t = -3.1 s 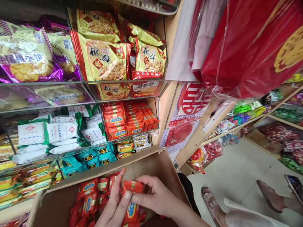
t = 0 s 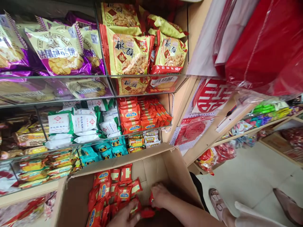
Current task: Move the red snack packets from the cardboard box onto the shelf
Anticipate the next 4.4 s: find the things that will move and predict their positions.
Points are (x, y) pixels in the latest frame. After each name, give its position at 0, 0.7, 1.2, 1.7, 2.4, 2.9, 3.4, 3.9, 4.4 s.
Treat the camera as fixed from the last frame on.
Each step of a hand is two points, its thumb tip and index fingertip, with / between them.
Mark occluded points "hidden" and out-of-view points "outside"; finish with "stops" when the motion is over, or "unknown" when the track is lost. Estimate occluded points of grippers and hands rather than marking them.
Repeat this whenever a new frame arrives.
red snack packet: (152, 199) (140, 186) (140, 190) (141, 191) (142, 191) (142, 192) (137, 184) (136, 186) (139, 188)
left hand: (137, 209)/(138, 195) (133, 180)/(136, 184) (132, 183)/(132, 187) (132, 184)/(133, 187) (132, 186)/(133, 184) (142, 201)/(140, 181) (133, 185)/(130, 178) (127, 180)/(129, 182) (131, 181)/(134, 181)
right hand: (155, 202)/(151, 194) (148, 172)/(148, 182) (148, 174)/(150, 183) (150, 174)/(152, 184) (152, 174)/(154, 184) (147, 178)/(148, 187) (143, 180)/(142, 184) (143, 180)/(146, 189) (147, 177)/(147, 187)

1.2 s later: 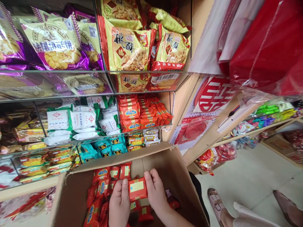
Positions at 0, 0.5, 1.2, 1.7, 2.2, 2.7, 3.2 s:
left hand: (129, 181)/(130, 186) (130, 182)/(131, 185) (130, 184)/(131, 183) (139, 199)/(139, 180) (131, 184)/(128, 176) (125, 179)/(127, 180) (129, 180)/(132, 180)
right hand: (147, 173)/(147, 182) (148, 173)/(150, 183) (150, 173)/(152, 182) (145, 177)/(146, 186) (140, 179)/(140, 183) (141, 179)/(143, 188) (145, 176)/(145, 186)

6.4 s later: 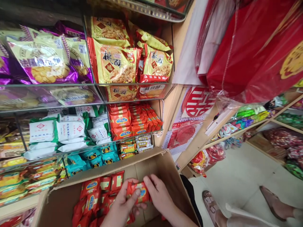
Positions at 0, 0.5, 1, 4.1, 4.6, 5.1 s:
red snack packet: (139, 192) (136, 190) (132, 192) hidden hidden hidden
left hand: (140, 188)/(136, 183) (127, 181)/(130, 180) (117, 184)/(124, 182) unknown
right hand: (146, 177)/(147, 187) (147, 173)/(145, 182) (145, 172)/(144, 184) (134, 98)/(133, 99) unknown

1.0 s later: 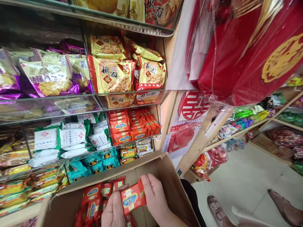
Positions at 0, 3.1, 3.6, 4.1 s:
right hand: (145, 177)/(145, 189) (133, 104)/(132, 106) unknown

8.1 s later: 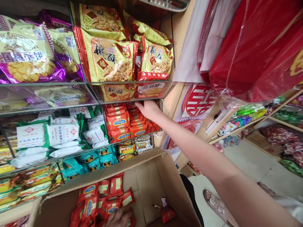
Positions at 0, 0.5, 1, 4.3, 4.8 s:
red snack packet: hidden hidden (126, 201) (133, 106) (134, 106)
right hand: (136, 102)/(138, 100) (130, 222)/(125, 202) (127, 180)/(129, 188) (135, 106)/(134, 104) (136, 212)/(134, 208)

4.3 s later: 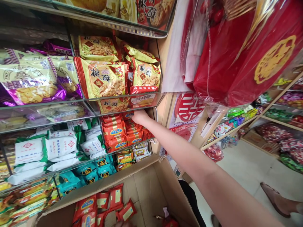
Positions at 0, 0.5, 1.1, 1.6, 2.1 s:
red snack packet: (127, 212) (127, 212) outside (137, 208) (135, 208)
right hand: (132, 115)/(130, 114) (136, 223)/(133, 219) outside/(120, 218) (146, 186)/(146, 200) (146, 184)/(150, 197)

